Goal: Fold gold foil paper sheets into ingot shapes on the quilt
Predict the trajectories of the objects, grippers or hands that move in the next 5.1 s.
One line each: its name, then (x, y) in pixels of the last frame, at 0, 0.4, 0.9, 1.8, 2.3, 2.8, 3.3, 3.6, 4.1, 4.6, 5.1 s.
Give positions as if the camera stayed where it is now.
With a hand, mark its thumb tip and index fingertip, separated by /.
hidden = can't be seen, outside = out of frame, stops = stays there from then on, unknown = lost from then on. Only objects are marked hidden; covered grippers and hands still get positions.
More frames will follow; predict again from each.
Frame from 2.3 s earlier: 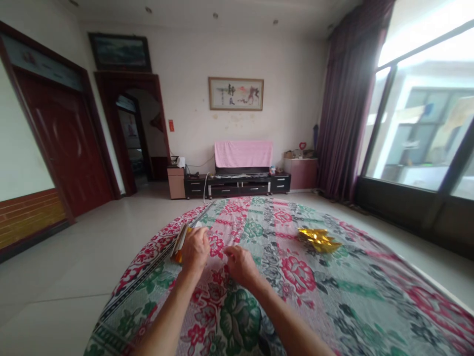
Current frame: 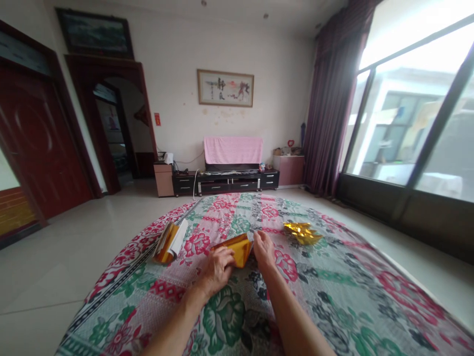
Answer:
gold foil paper sheet: (236, 250) (248, 256) (250, 252) (235, 240) (247, 245) (247, 255) (248, 261) (248, 258) (251, 257) (249, 256) (249, 260)
left hand: (232, 265)/(239, 267) (237, 273)/(246, 276) (234, 275)/(240, 271) (230, 246)/(232, 249) (237, 251)/(242, 243) (236, 262)/(245, 251) (236, 267)/(245, 262) (236, 266)/(239, 271) (236, 259)/(240, 262) (234, 252)/(235, 237) (235, 258)/(239, 260)
right hand: (257, 233)/(252, 230) (263, 248)/(260, 248) (266, 247)/(264, 252) (251, 249)/(247, 249) (256, 242)/(257, 234) (261, 259)/(252, 247) (266, 274)/(259, 270) (268, 269)/(263, 274) (269, 264)/(273, 271) (265, 257)/(262, 249) (265, 258)/(265, 247)

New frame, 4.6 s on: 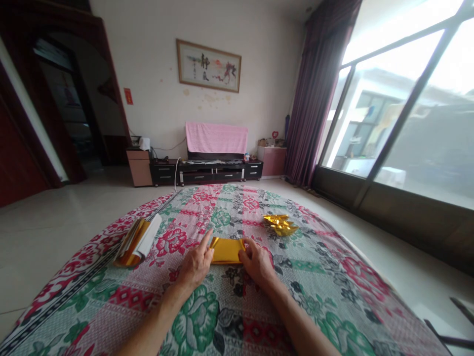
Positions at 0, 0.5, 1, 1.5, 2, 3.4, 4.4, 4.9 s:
left hand: (211, 249)/(213, 232) (212, 254)/(217, 255) (213, 252)/(218, 252) stops
right hand: (243, 251)/(241, 243) (243, 252)/(244, 240) (244, 252)/(242, 244) (244, 252)/(242, 240) (241, 250)/(238, 253) (243, 253)/(241, 248) stops

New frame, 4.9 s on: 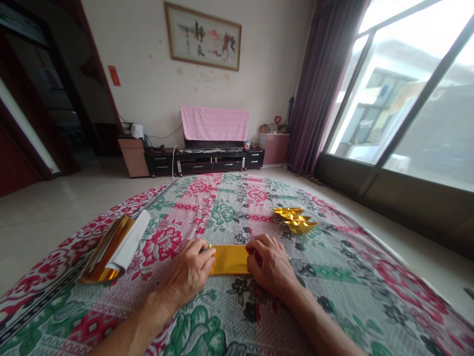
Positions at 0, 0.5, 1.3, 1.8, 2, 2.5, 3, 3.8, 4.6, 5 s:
gold foil paper sheet: (230, 260) (230, 259) (228, 254) (239, 241) (242, 236) (240, 239) stops
left hand: (212, 257)/(217, 256) (210, 256)/(211, 239) (215, 249)/(216, 242) (229, 234)/(231, 237) (232, 227)/(233, 231) (228, 229)/(229, 230) stops
right hand: (252, 256)/(248, 252) (253, 256)/(249, 243) (249, 247)/(247, 246) (257, 234)/(256, 238) (260, 231)/(259, 238) (259, 232)/(257, 237) (259, 233)/(257, 239) (263, 231)/(260, 241) (263, 231)/(258, 238) (263, 232)/(258, 237)

